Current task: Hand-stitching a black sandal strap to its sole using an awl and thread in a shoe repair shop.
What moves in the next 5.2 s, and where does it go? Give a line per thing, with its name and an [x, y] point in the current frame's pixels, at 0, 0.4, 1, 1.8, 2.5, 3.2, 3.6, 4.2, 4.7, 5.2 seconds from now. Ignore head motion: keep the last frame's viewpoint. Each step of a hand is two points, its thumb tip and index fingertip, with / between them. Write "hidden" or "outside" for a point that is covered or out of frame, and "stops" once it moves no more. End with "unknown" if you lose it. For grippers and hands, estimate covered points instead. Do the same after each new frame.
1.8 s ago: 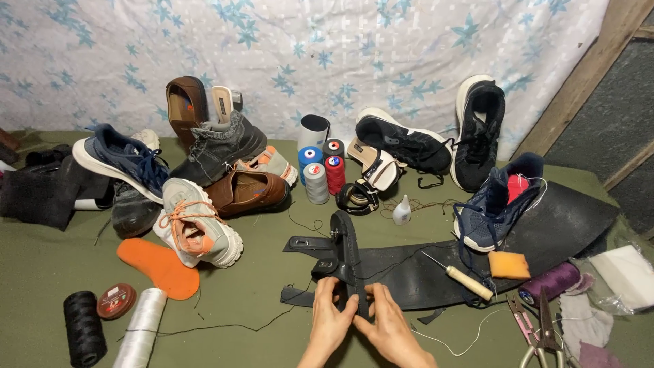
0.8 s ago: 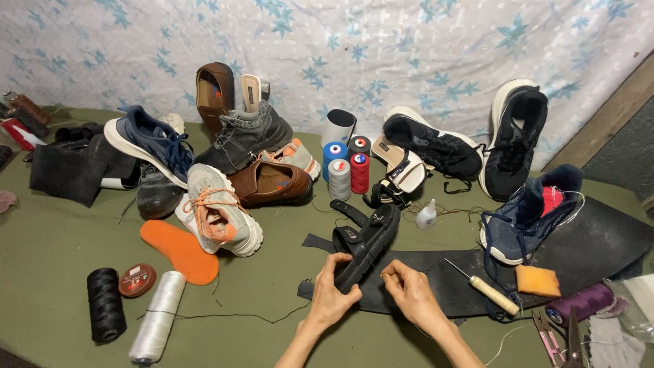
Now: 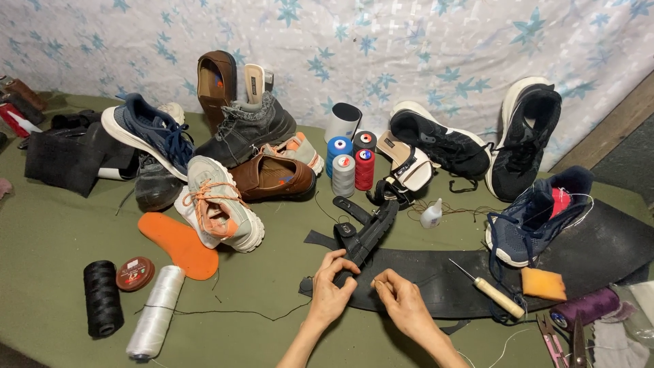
wooden-handled awl: [494, 293] [494, 293] [487, 287] [410, 270] [381, 261] [378, 261] [369, 268] [367, 250] stops
black stitching thread: [374, 281] [408, 287] [436, 235] stops
left hand: [349, 281]/[357, 274] [362, 274]/[357, 269] [368, 278]/[368, 282] [356, 269]/[355, 273] [352, 266]/[351, 269] [358, 273]/[359, 272] stops
right hand: [379, 283]/[374, 292] [363, 305]/[371, 315] [480, 297]/[493, 286] [416, 283]/[407, 263] [380, 269]/[383, 258] [382, 270]/[386, 259] [391, 286]/[381, 264] [368, 248]/[375, 267] [379, 261]/[377, 261] [375, 258]/[377, 266]

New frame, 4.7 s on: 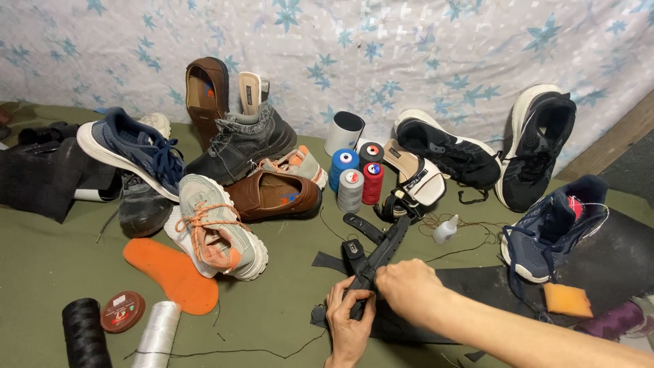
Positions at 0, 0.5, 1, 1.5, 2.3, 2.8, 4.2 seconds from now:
black strap sandal: [378, 258] [379, 255] [379, 256] [380, 258] [384, 267] [401, 274] [398, 272]
wooden-handled awl: [385, 280] [383, 280] [380, 280] [386, 288] [400, 290] [424, 318] [480, 353]
left hand: [371, 297]/[370, 297] [373, 297]/[372, 298] [371, 296]/[371, 296] [375, 299]/[373, 300] [384, 308]/[382, 310] [403, 324]/[400, 325] [411, 330]/[410, 331]
right hand: [395, 285]/[392, 285] [391, 284]/[394, 291] [377, 277]/[395, 292] [384, 283]/[402, 306] [396, 288]/[417, 304] [427, 330]/[432, 315] [469, 351]/[470, 357]

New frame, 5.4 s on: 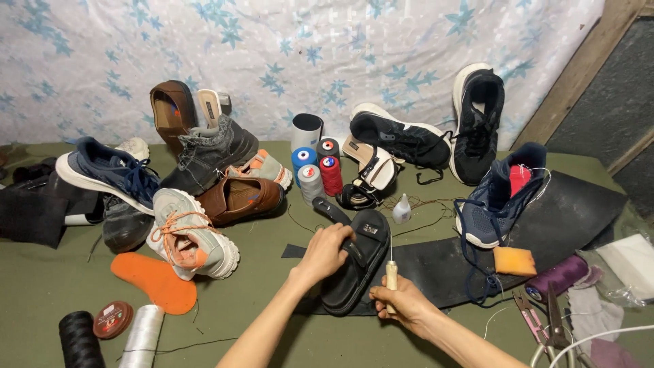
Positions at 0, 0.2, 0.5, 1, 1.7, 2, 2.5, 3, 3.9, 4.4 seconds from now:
black strap sandal: [355, 262] [352, 261] [333, 243] [348, 277] [347, 276] [339, 272] [338, 274] [337, 276] stops
wooden-handled awl: [391, 279] [395, 280] [435, 232] [468, 188] [458, 172] [457, 163] [463, 171] [380, 276] [371, 276] [363, 268]
left hand: [337, 250]/[351, 241] [339, 243]/[354, 232] [311, 219]/[321, 199] [343, 260]/[337, 243] [360, 246]/[360, 242] [347, 241]/[346, 233] [345, 251]/[346, 238] [345, 261]/[350, 240] [348, 262]/[344, 238] [346, 262]/[345, 248]
right hand: [371, 290]/[385, 284] [377, 291]/[387, 284] [416, 243]/[423, 240] [458, 199]/[463, 194] [452, 185]/[451, 180] [457, 174]/[456, 170] [461, 183]/[469, 174] [374, 276]/[386, 287] [368, 276]/[379, 283] [369, 275]/[379, 278]

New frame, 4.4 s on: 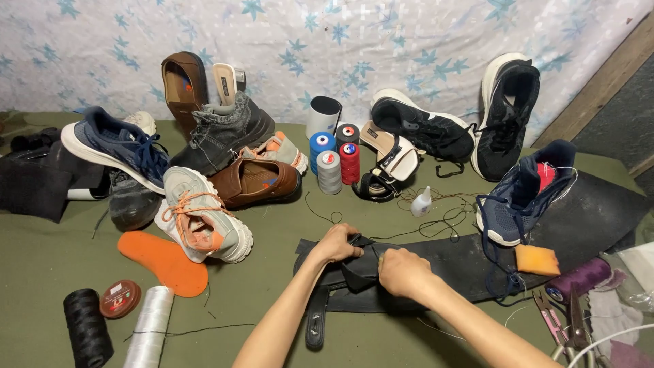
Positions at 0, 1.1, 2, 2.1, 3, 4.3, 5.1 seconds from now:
black strap sandal: [349, 270] [351, 268] [352, 267] [353, 266] [360, 287] [355, 284] [356, 280]
wooden-handled awl: [379, 261] [375, 255] [374, 258] [377, 273] [389, 311] [373, 313] [374, 310]
black stitching thread: [433, 227] [433, 227] [433, 227] [433, 227] [433, 227] [426, 231] [391, 236]
left hand: [360, 253]/[358, 239] [362, 247]/[361, 232] [360, 251]/[361, 240] [362, 257]/[363, 243] [377, 264]/[375, 262] [383, 272]/[376, 269] [341, 233]/[360, 239]
right hand: [385, 268]/[395, 271] [375, 254]/[377, 269] [374, 255]/[370, 276] [370, 274]/[374, 288] [381, 314]/[383, 313] [366, 311]/[363, 314] [366, 311]/[363, 313]

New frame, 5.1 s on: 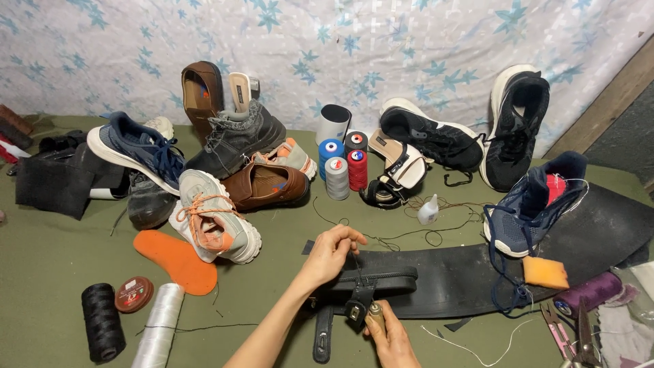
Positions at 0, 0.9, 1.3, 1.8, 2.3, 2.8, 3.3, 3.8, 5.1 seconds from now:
black strap sandal: [360, 285] [359, 279] [359, 280] [357, 280] [358, 279] [352, 264] stops
wooden-handled awl: [377, 316] [382, 312] [383, 313] [383, 311] [383, 310] [376, 256] [371, 245] [369, 248] [371, 255]
black stitching thread: [393, 241] [413, 230] stops
left hand: [346, 238]/[365, 244] [381, 287]/[367, 259] [372, 306]/[368, 271] [370, 286]/[375, 270] [369, 282]/[371, 277] [362, 242]/[360, 235] stops
right hand: [369, 316]/[367, 319] [373, 313]/[371, 315] [375, 313]/[373, 315] [373, 308]/[375, 318] [374, 309]/[374, 317] [375, 258]/[380, 264] [373, 244]/[373, 258] [369, 254]/[378, 257] [375, 251]/[369, 267]

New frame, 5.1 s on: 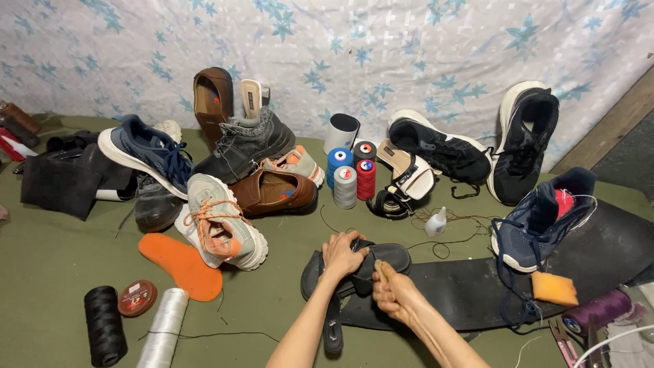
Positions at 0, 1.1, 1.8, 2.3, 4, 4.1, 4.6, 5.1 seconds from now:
wooden-handled awl: [378, 266] [383, 270] [382, 268] [386, 274] [385, 276] [386, 274] [386, 277] [392, 282]
left hand: [367, 249]/[365, 242] [369, 251]/[368, 246] [369, 251]/[367, 245] [368, 250]/[367, 244] [369, 251]/[367, 245] [369, 252]/[368, 246] [369, 251]/[367, 245] [371, 263]/[370, 248]
right hand: [382, 262]/[376, 278] [382, 269]/[391, 286] [380, 272]/[393, 282] [387, 269]/[385, 277] [382, 274]/[390, 294] [380, 278]/[395, 289] [388, 271]/[385, 282] [387, 290]/[399, 295]

